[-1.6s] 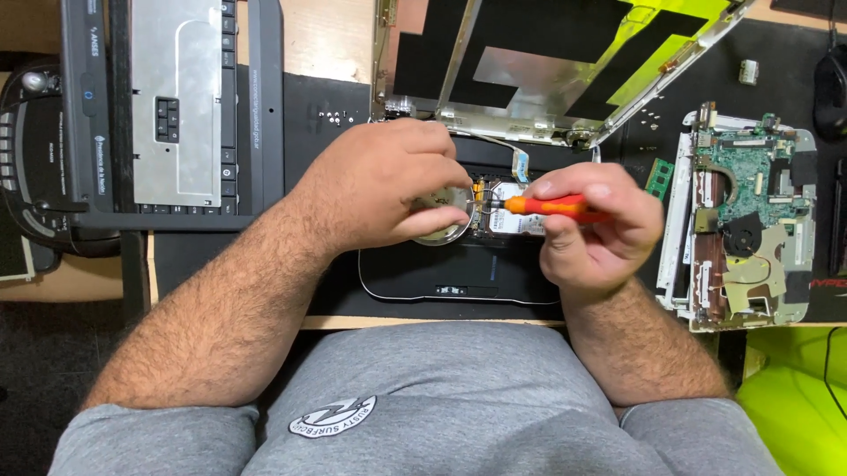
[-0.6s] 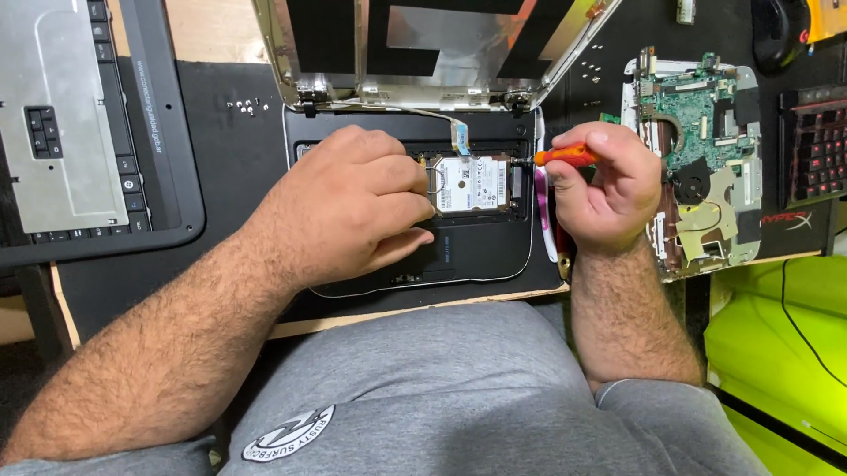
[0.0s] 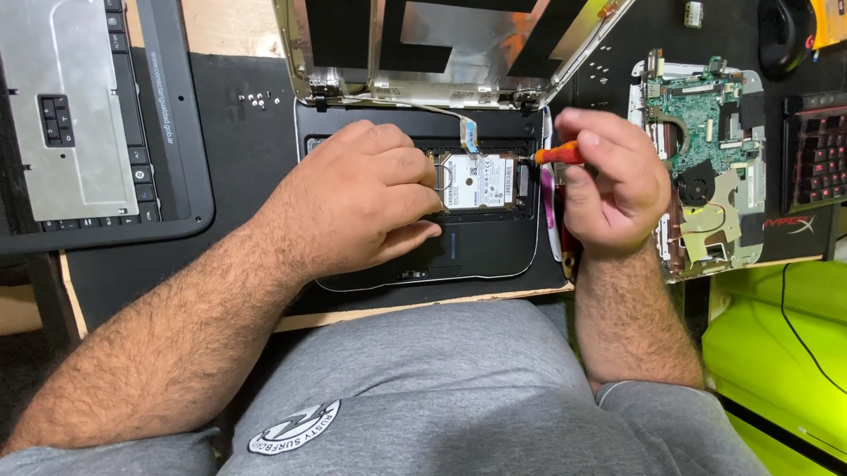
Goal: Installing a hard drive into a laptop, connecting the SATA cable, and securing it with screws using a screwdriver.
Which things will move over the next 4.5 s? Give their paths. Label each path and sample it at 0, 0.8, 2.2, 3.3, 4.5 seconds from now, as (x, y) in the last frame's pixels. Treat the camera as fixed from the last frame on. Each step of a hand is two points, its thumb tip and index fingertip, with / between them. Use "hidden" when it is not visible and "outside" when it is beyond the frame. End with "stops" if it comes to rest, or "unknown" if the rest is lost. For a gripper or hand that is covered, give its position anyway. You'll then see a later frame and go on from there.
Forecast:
left hand: (440, 225)/(425, 209) (436, 218)/(418, 209) (419, 213)/(416, 177) (421, 216)/(414, 184) (310, 124)/(328, 115)
right hand: (572, 165)/(580, 140) (554, 158)/(580, 152) (562, 145)/(598, 166) (564, 153)/(603, 151) (553, 156)/(590, 149)

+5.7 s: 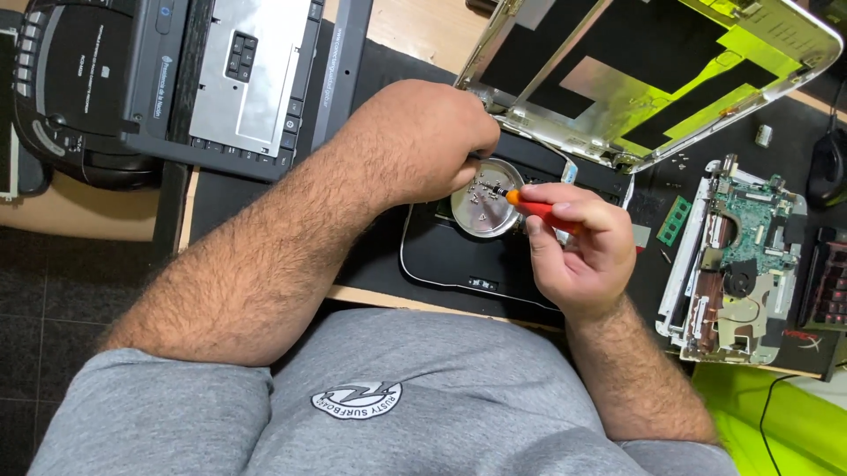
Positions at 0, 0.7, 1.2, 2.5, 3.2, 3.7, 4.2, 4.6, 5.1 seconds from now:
orange and red screwdriver: (537, 208) (536, 205) (561, 214) (581, 231) (575, 239) (691, 249) (652, 267) (643, 260) (643, 259)
small silver screw: hidden hidden hidden (509, 198) (573, 212) (621, 222) (598, 247) stops
left hand: (467, 166)/(464, 161) (466, 169)/(460, 163) (486, 199)/(480, 181) (516, 208)/(499, 197) (515, 215)/(504, 208) (540, 196)/(554, 146) (536, 158)/(527, 131) (539, 162)/(531, 136) (541, 163)/(530, 137)
right hand: (535, 219)/(556, 210) (535, 215)/(555, 206) (561, 225)/(600, 221) (575, 244)/(619, 247) (565, 252)/(605, 247) (694, 260)/(760, 264) (644, 274)/(694, 269) (635, 266)/(679, 259) (638, 271)/(668, 256)

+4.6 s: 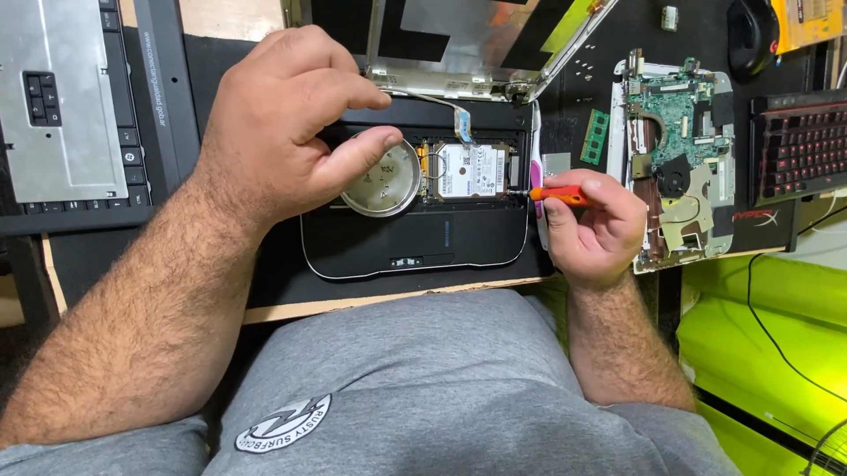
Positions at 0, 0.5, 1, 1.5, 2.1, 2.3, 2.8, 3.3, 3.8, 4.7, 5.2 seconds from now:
left hand: (398, 126)/(381, 100) (401, 127)/(380, 102) (406, 129)/(385, 107) (402, 131)/(387, 113) (402, 132)/(388, 111) (403, 135)/(386, 113) (403, 132)/(387, 112) (404, 136)/(389, 115) (406, 143)/(393, 118) (394, 194)/(407, 126) (373, 253)/(418, 141)
right hand: (553, 202)/(590, 184) (554, 208)/(572, 187) (550, 199)/(580, 204) (572, 201)/(587, 178) (563, 201)/(576, 177) (559, 197)/(586, 187) (548, 190)/(580, 195) (558, 189)/(577, 180) (541, 195)/(570, 193) (530, 192)/(553, 191) (542, 187)/(596, 181)

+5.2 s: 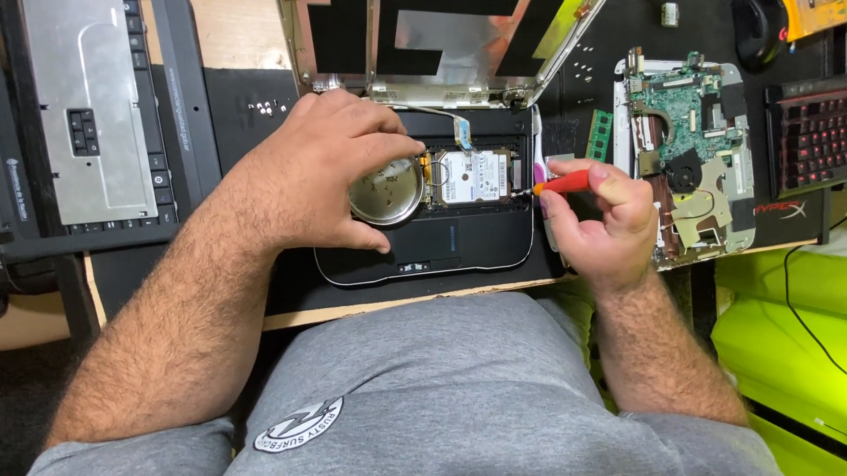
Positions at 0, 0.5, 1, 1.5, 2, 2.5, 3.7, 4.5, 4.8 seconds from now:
orange and red screwdriver: (561, 184) (553, 194) (559, 173) (513, 128) (448, 158) (435, 156) (421, 161) (444, 152) (447, 152)
left hand: (381, 260)/(418, 152) (372, 255)/(416, 155) (390, 241)/(432, 141) (363, 233)/(405, 130) (343, 152)/(363, 112) (368, 142)/(363, 143) (361, 151)/(354, 150) (385, 166)/(380, 155) (387, 158)/(376, 155)
right hand: (544, 190)/(593, 181) (534, 198)/(561, 183) (543, 185)/(586, 156) (502, 153)/(542, 115) (452, 179)/(469, 154) (432, 173)/(453, 151) (422, 176)/(438, 157) (451, 169)/(481, 145) (458, 170)/(487, 144)

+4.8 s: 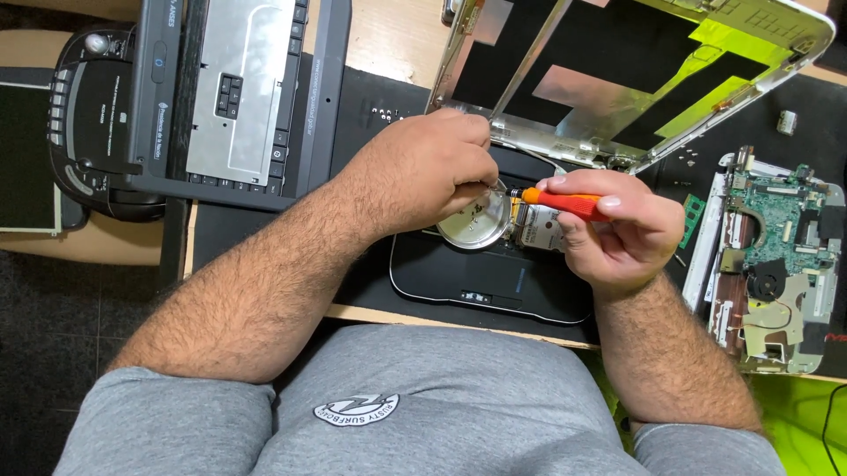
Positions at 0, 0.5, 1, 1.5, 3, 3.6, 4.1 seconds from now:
orange and red screwdriver: (560, 202) (560, 208) (567, 212) (575, 192) (548, 189) stops
small silver screw: hidden (498, 192) (507, 200) (523, 192) hidden hidden hidden
left hand: (488, 188)/(479, 182) (492, 194)/(479, 188) (503, 201)/(490, 197) (502, 157)/(499, 126) (498, 143)/(490, 128) (501, 146)/(495, 131) (502, 150)/(498, 133)
right hand: (564, 221)/(605, 206) (560, 227)/(604, 213) (558, 227)/(609, 200) (565, 200)/(599, 179) (536, 199)/(568, 184) (535, 195)/(571, 192) (561, 190)/(575, 181)

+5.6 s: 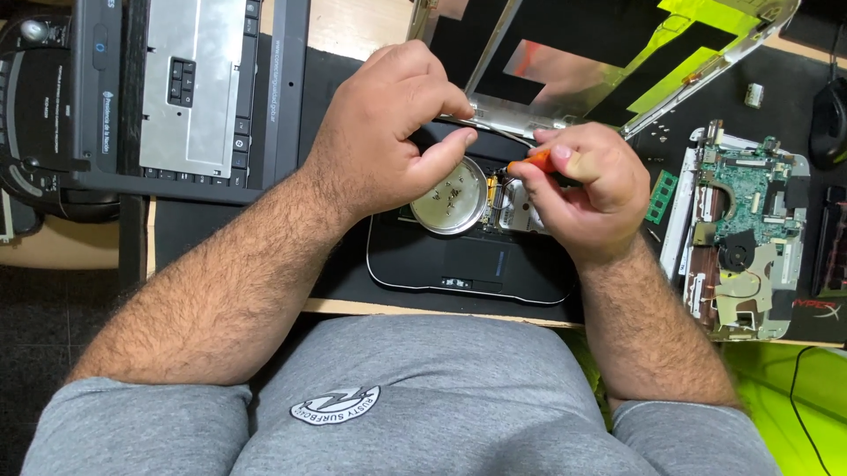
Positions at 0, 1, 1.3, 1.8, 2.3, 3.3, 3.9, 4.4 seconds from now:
orange and red screwdriver: (533, 163) (532, 164) (537, 162) (529, 176) (503, 183) (507, 183) (514, 184) (521, 186)
left hand: (471, 132)/(464, 116) (460, 116)/(450, 106) (426, 71)/(431, 64) (435, 121)/(438, 125) (418, 154)/(425, 150) (431, 180)/(446, 168) (442, 172)/(442, 174) (460, 172)/(446, 167)
right hand: (516, 166)/(559, 170) (518, 169)/(550, 161) (534, 171)/(562, 151) (532, 192)/(560, 169) (510, 203)/(530, 189) (513, 205)/(539, 191) (523, 205)/(554, 193) (528, 207)/(565, 201)

